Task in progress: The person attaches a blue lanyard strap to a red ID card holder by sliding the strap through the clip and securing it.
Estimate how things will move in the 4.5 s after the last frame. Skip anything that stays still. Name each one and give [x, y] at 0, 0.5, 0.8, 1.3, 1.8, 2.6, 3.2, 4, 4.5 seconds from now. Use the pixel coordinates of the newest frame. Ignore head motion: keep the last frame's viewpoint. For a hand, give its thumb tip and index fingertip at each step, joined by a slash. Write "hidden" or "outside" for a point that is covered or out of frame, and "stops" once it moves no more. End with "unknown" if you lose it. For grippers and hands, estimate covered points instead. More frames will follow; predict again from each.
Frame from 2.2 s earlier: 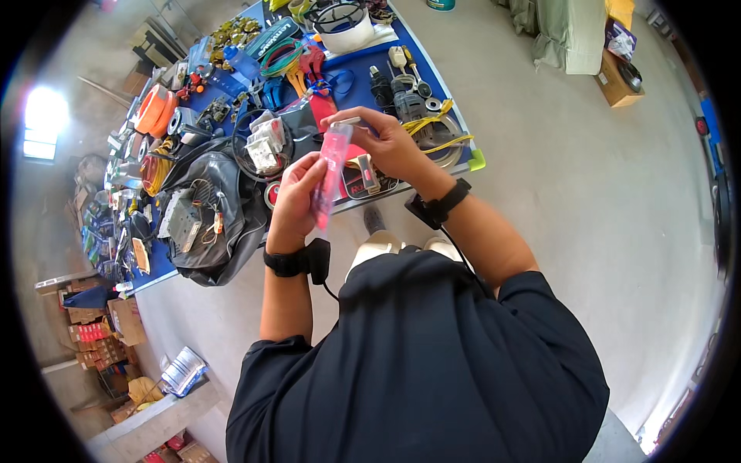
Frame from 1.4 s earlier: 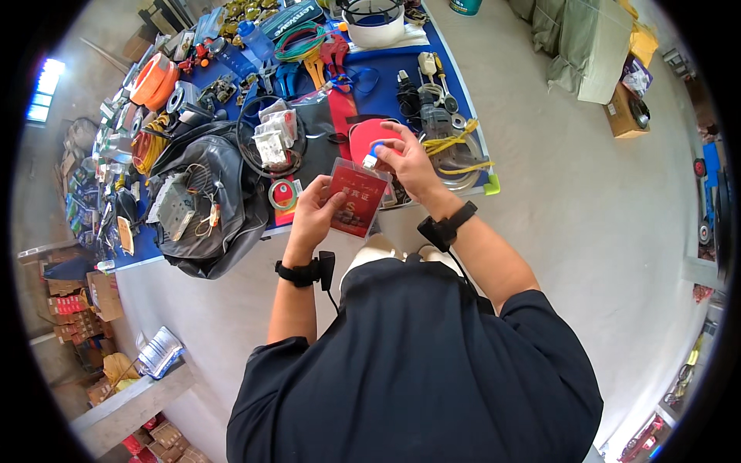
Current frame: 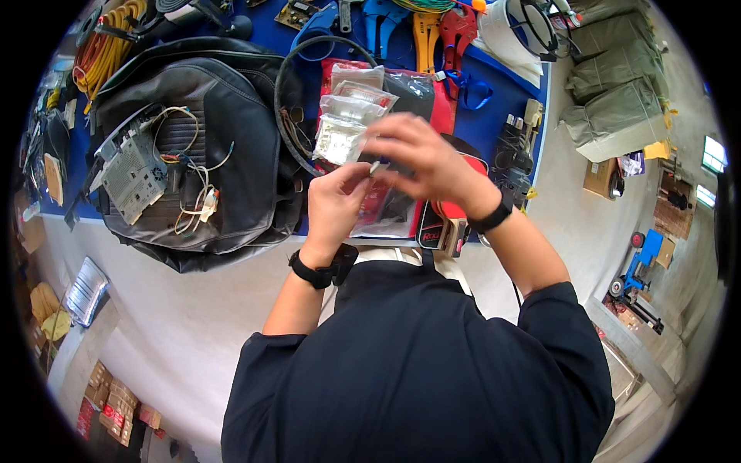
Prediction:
red ID card in clear holder: [373, 203] [426, 239] [471, 296] [519, 355] [538, 368] [523, 360] [529, 340] [536, 326] [544, 320]
short blue strap with white clip: [374, 167] [457, 261] [506, 315] [537, 348] [552, 358] [551, 329] [529, 326] [517, 337] [516, 338]
left hand: [371, 182]/[369, 172] [430, 263]/[436, 264] [479, 320]/[481, 324] [514, 353]/[538, 351] [528, 366]/[544, 367] [529, 339]/[532, 327] [531, 333]/[523, 326] stops
right hand: [387, 167]/[372, 145] [462, 259]/[476, 258] [490, 313]/[519, 311] [546, 342]/[530, 349] [551, 367]/[541, 365] [550, 340]/[564, 332] [537, 342]/[541, 336] [526, 336]/[536, 327] [529, 338]/[542, 331]

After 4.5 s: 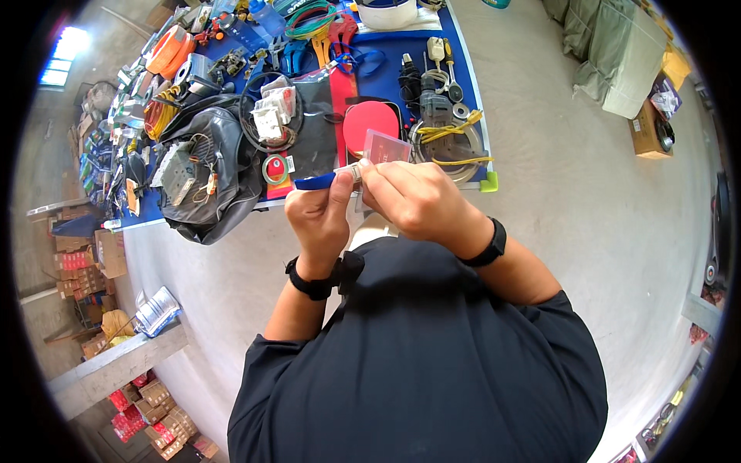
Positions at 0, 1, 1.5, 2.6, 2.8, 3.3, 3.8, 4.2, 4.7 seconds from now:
red ID card in clear holder: [386, 160] [370, 143] [368, 161] [370, 166] [364, 157] [342, 148] [300, 103] [273, 80] [271, 79]
short blue strap with white clip: [328, 179] [310, 171] [311, 167] [319, 158] [310, 153] [291, 134] [265, 113] [241, 111] [223, 122]
left hand: [342, 172]/[351, 172] [326, 160]/[339, 152] [327, 156]/[345, 157] [335, 149]/[350, 163] [323, 147]/[338, 155] [300, 128]/[315, 138] [283, 114]/[289, 110] [263, 109]/[256, 101] [242, 118]/[239, 111]
right hand: [373, 191]/[366, 164] [347, 166]/[342, 155] [351, 170]/[351, 153] [350, 173]/[359, 166] [339, 165]/[348, 155] [323, 147]/[334, 121] [287, 114]/[310, 79] [261, 109]/[264, 104] [247, 114]/[249, 105]

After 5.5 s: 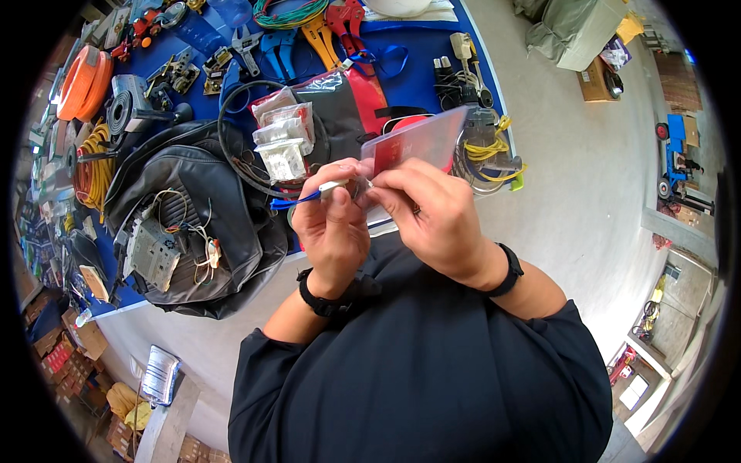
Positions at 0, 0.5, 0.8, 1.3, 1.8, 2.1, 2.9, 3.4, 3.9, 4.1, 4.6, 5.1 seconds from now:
red ID card in clear holder: [415, 145] [402, 179] [394, 202] [412, 204] [402, 202] [423, 187] [451, 194] [447, 172] [390, 170] [383, 187] [388, 224] [419, 235]
short blue strap with white clip: [310, 194] [322, 187] [334, 170] [345, 172] [341, 172] [322, 156] [341, 169] stops
long blue printed lanyard: [383, 59] [383, 59] [383, 59] [383, 59] [383, 59] [383, 59] [383, 59] [378, 61] [358, 81] [349, 94] [357, 108] [413, 123]
left hand: [332, 192]/[341, 166] [372, 187]/[367, 173] [371, 186]/[371, 172] [381, 187]/[386, 188] [378, 179]/[389, 177] [318, 173]/[320, 165] [336, 84]/[335, 76] [342, 76]/[338, 75] [367, 120]/[372, 113] [358, 141]/[356, 120] [348, 168]/[356, 136] [335, 195]/[401, 153]
right hand: [377, 191]/[383, 183] [389, 197]/[403, 157] [386, 195]/[394, 172] [391, 185]/[394, 171] [383, 182]/[387, 167] [412, 169]/[417, 161] [451, 173]/[455, 170] [455, 144]/[458, 148] [397, 120]/[395, 123] [382, 131]/[381, 133] [391, 172]/[391, 160] [434, 198]/[440, 181]

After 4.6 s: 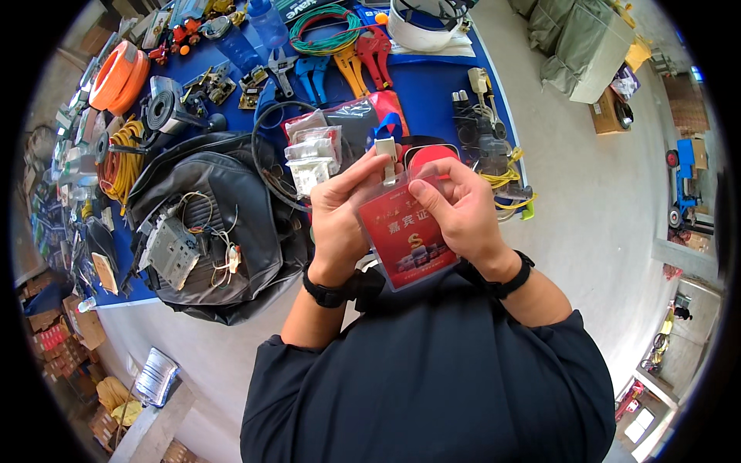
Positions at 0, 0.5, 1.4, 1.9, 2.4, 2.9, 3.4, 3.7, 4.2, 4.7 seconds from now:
red ID card in clear holder: [409, 231] [436, 239] [543, 269] [573, 296] [579, 294] [581, 294] [561, 286] [539, 285] [538, 290] [536, 279]
long blue printed lanyard: [387, 130] [437, 142] [570, 206] [607, 265] [621, 276] [618, 278] [608, 261] [584, 252] [581, 265] [595, 273]
left hand: [376, 181]/[384, 154] [368, 197]/[423, 169] [523, 250]/[539, 223] [560, 284]/[568, 274] [578, 284]/[579, 271] [580, 285]/[578, 264] [560, 276]/[563, 255] [540, 267]/[537, 253] [533, 271]/[554, 251] [527, 274]/[552, 248]
right hand: [414, 185]/[414, 176] [450, 207]/[456, 194] [545, 240]/[549, 225] [574, 265]/[573, 251] [580, 271]/[580, 258] [582, 276]/[585, 263] [572, 275]/[594, 248] [571, 249]/[575, 238] [546, 276]/[550, 259] [557, 279]/[565, 262]

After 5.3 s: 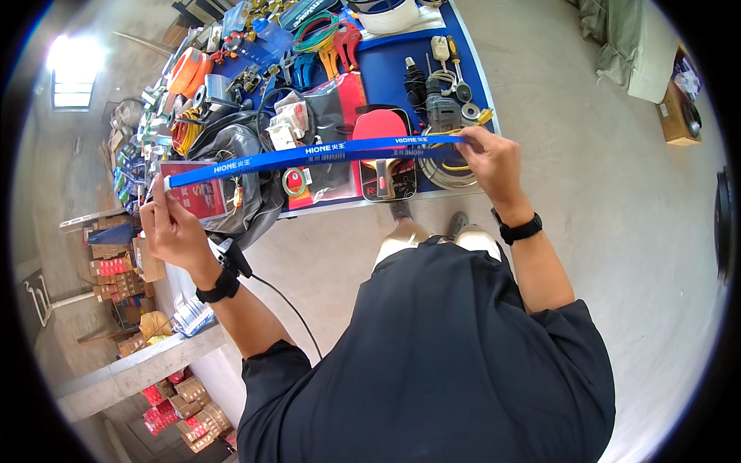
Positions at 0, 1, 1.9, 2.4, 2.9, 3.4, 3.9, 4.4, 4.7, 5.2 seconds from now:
red ID card in clear holder: [195, 191] [231, 167] [303, 153] [302, 159] [336, 158] [322, 175] [288, 177] [331, 168] [354, 195] [376, 199]
long blue printed lanyard: [318, 152] [333, 158] [321, 180] [311, 171] [343, 156] [309, 171] [290, 183] [332, 164] [333, 166] [405, 213]
left hand: [164, 192]/[156, 171] [195, 191]/[190, 170] [276, 149]/[272, 138] [263, 149]/[248, 129] [298, 163]/[340, 149] [274, 163]/[285, 139] [229, 181]/[233, 159] [307, 165]/[322, 151] [333, 166]/[343, 149] [348, 165]/[358, 151]
right hand: [460, 138]/[462, 129] [493, 146]/[483, 132] [342, 202]/[340, 185] [341, 195]/[349, 205] [340, 172]/[345, 185] [334, 193]/[337, 207] [340, 194]/[339, 199] [339, 167]/[333, 175] [336, 167]/[336, 180] [356, 168]/[350, 180]

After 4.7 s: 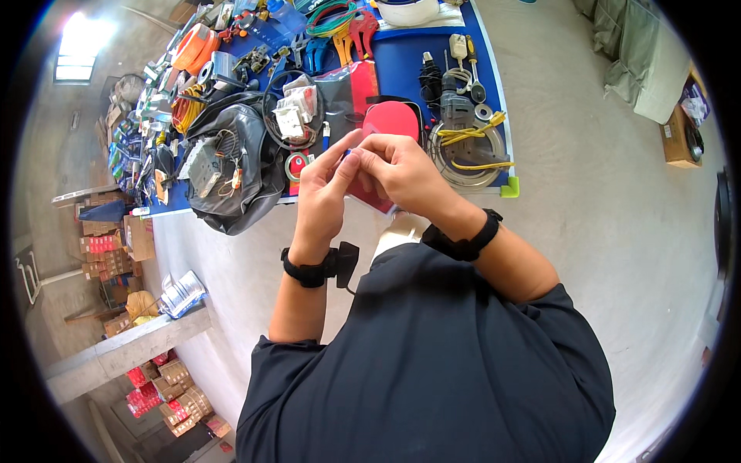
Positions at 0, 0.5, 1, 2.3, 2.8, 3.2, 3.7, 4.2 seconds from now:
red ID card in clear holder: [370, 185] [391, 192] [367, 150] [367, 168] [348, 160] [343, 162] [339, 174] [354, 179]
long blue printed lanyard: [351, 154] [419, 208] [375, 155] [379, 178] [374, 175] [367, 165] [362, 176] [361, 180]
left hand: [352, 154]/[362, 137] [365, 154]/[376, 141] [326, 141]/[320, 130] [336, 189]/[310, 188] [305, 178]/[289, 172] [295, 175]/[283, 168] [290, 179]/[280, 169] [320, 190]/[300, 181]
right hand: [355, 156]/[353, 169] [375, 158]/[366, 170] [412, 159]/[409, 167] [426, 175]/[431, 172] [433, 171]/[436, 162] [421, 161]/[416, 147] [415, 178]/[412, 164] [420, 166]/[416, 154]

